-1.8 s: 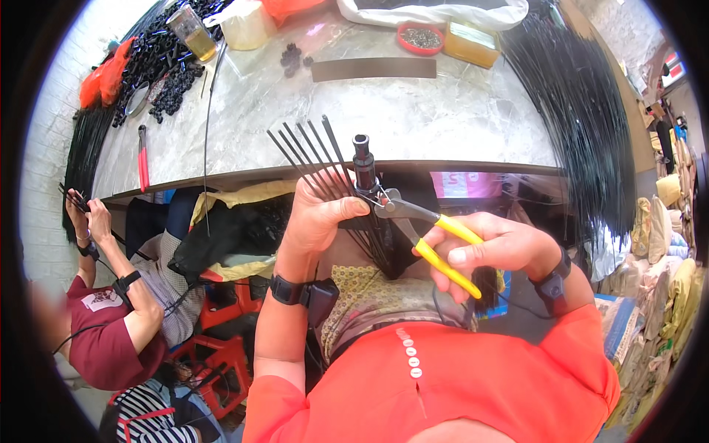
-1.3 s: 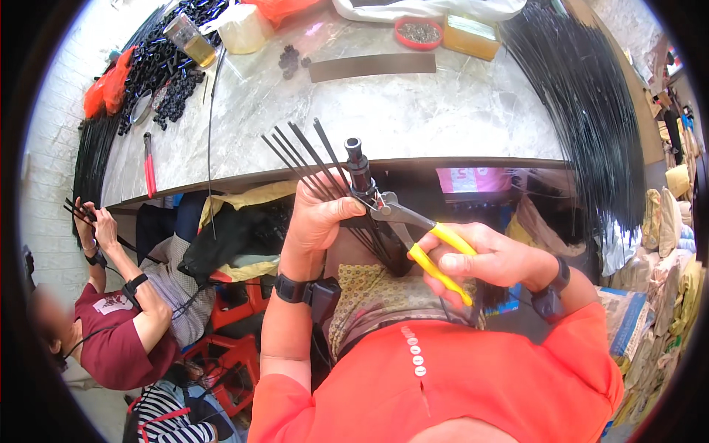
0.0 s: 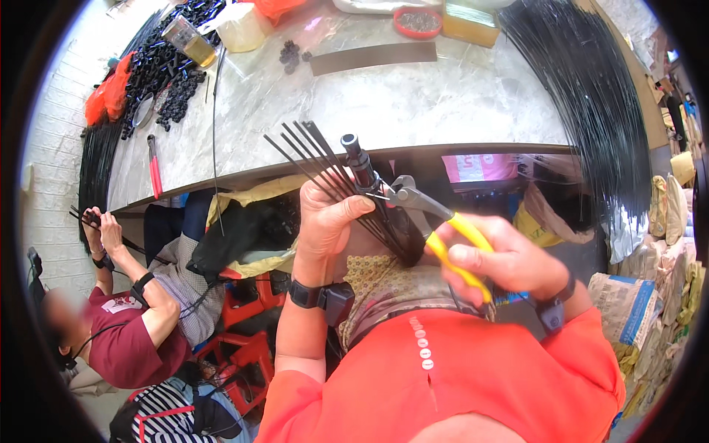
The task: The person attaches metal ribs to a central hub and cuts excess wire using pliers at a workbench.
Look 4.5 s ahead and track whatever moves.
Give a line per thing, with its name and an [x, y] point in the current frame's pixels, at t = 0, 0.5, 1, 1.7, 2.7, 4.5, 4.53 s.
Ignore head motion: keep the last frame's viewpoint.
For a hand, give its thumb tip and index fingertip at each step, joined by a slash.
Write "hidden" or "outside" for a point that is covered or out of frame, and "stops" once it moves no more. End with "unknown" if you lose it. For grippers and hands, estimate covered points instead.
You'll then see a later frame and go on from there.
yellow-handled cutting pliers: [430, 217] [450, 195] [425, 190] [398, 200] [390, 205] [387, 166] [386, 166]
black umbrella hub with metal ribs: [357, 186] [374, 178] [352, 172] [330, 176] [332, 174] [325, 208] [324, 209]
left hand: [370, 204]/[364, 176] [386, 196]/[378, 175] [368, 185]/[359, 169] [348, 188]/[345, 171] [350, 184]/[343, 171] [340, 220]/[321, 188] [339, 220]/[321, 188]
right hand: [453, 252]/[439, 255] [483, 221]/[486, 221] [452, 217]/[460, 212] [412, 229]/[411, 222] [396, 235]/[405, 233] [354, 217]/[366, 191] [354, 217]/[366, 191]

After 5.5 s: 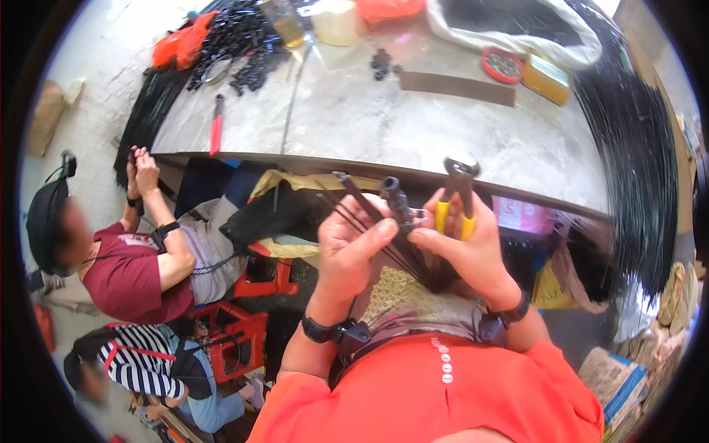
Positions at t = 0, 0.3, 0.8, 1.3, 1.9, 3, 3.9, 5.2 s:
yellow-handled cutting pliers: [458, 196] [454, 197] [447, 192] [432, 183] [443, 178] [458, 206] [411, 238] [402, 248]
black umbrella hub with metal ribs: [388, 217] [391, 209] [389, 216] [374, 203] [382, 198] [387, 227] [346, 227] [333, 219]
left hand: [388, 226]/[383, 211] [401, 233]/[381, 225] [401, 223]/[378, 206] [374, 209]/[368, 203] [396, 210]/[380, 198] [399, 236]/[380, 204] [370, 245]/[360, 218] [353, 235]/[342, 208]
right hand: [414, 234]/[433, 210] [416, 236]/[431, 210] [412, 229]/[430, 207] [394, 217]/[413, 196] [402, 215]/[422, 189] [423, 239]/[440, 215] [379, 250]/[403, 220] [371, 243]/[388, 217]

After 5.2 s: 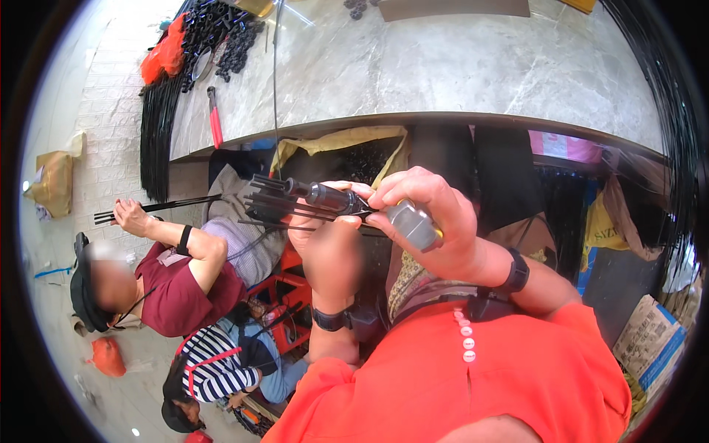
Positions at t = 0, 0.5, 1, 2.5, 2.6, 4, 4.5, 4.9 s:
yellow-handled cutting pliers: [415, 225] [408, 241] [417, 245] [399, 297] [401, 292] [441, 240] [424, 247] [438, 182]
black umbrella hub with metal ribs: [328, 204] [321, 228] [327, 230] [319, 248] [319, 247] [332, 237] [339, 222] [348, 219]
left hand: [356, 216]/[340, 185] [350, 247]/[335, 212] [357, 242]/[335, 212] [349, 273]/[332, 231] [350, 271]/[333, 230] [364, 247]/[340, 220] [371, 229]/[343, 205] [375, 230]/[355, 203]
right hand: [380, 221]/[388, 193] [376, 240]/[379, 220] [383, 240]/[390, 222] [376, 260]/[377, 253] [376, 258]/[379, 250] [383, 245]/[396, 222] [396, 232]/[392, 216] [390, 224]/[407, 190]

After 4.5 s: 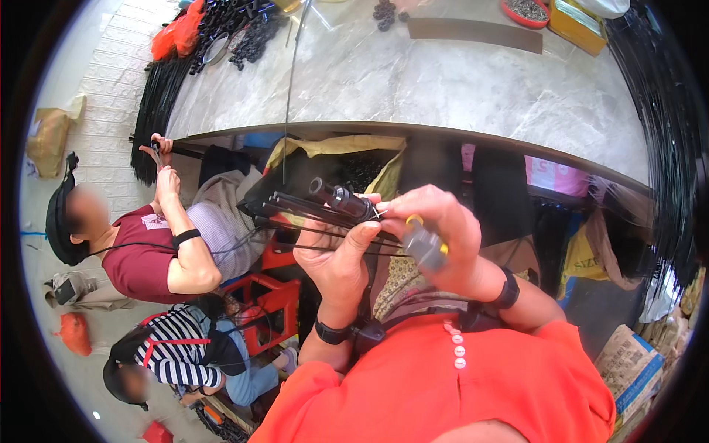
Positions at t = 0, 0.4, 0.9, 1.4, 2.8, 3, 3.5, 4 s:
yellow-handled cutting pliers: [425, 244] [444, 184] [445, 185] [440, 173] [506, 173] [514, 160] [502, 157] [517, 155]
black umbrella hub with metal ribs: [346, 212] [355, 210] [367, 202] [363, 200] [401, 194] [415, 198] [422, 209] [419, 210]
left hand: [376, 223]/[351, 196] [379, 224]/[364, 196] [386, 216]/[370, 187] [386, 211]/[368, 187] [426, 202]/[405, 179] [436, 211]/[416, 183] [441, 223]/[414, 191] [441, 223]/[425, 196]
right hand: [398, 229]/[400, 210] [395, 219]/[416, 188] [403, 213]/[419, 191] [401, 210]/[415, 188] [486, 209]/[483, 186] [481, 205]/[487, 174] [460, 213]/[474, 173] [468, 204]/[477, 166]

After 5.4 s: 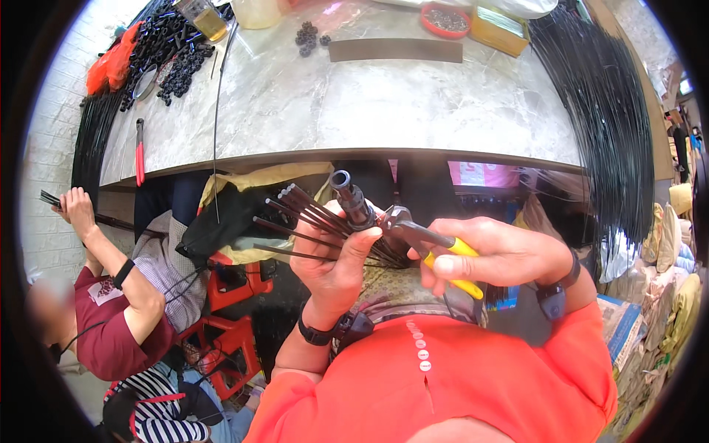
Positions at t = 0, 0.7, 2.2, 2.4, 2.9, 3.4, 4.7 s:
yellow-handled cutting pliers: [425, 241] [414, 245] [416, 232] [417, 228] [423, 221] [420, 211] [413, 210]
black umbrella hub with metal ribs: [350, 220] [339, 217] [338, 225] [340, 224] [342, 221] [341, 219] [332, 218]
right hand: [435, 264]/[421, 262] [413, 263]/[410, 264] [425, 265]/[410, 227] [427, 256]/[410, 212] [436, 245]/[418, 203] [436, 230]/[414, 189] [437, 221]/[422, 183]

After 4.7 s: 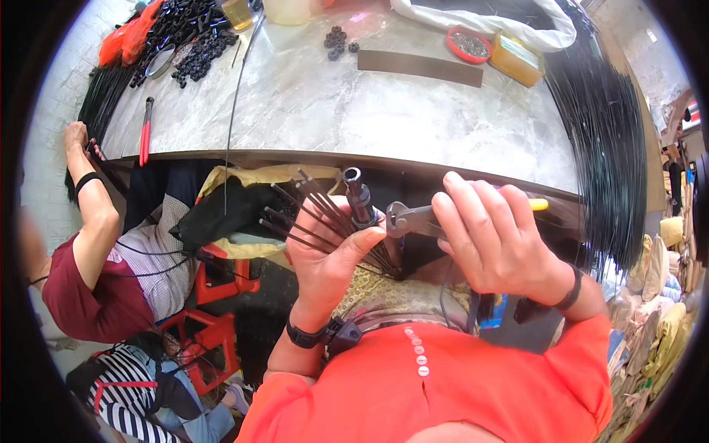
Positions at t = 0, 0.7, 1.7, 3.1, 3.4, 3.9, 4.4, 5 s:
yellow-handled cutting pliers: [434, 219] [453, 258] [453, 265] [459, 218] [462, 220] [459, 237] [451, 244] [453, 245]
black umbrella hub with metal ribs: [353, 219] [384, 243] [414, 227] [413, 180] [424, 181] [424, 184] stops
left hand: [379, 231]/[356, 203] [406, 273]/[401, 238] [420, 251]/[419, 206] [418, 193]/[418, 168] [428, 195]/[426, 168] [430, 202]/[427, 171] stops
right hand: [454, 232]/[446, 195] [474, 315]/[471, 273] [463, 325]/[454, 297] [465, 251]/[493, 204] [477, 250]/[488, 206] [469, 279]/[454, 258] [459, 283]/[431, 270] [455, 316]/[434, 301]

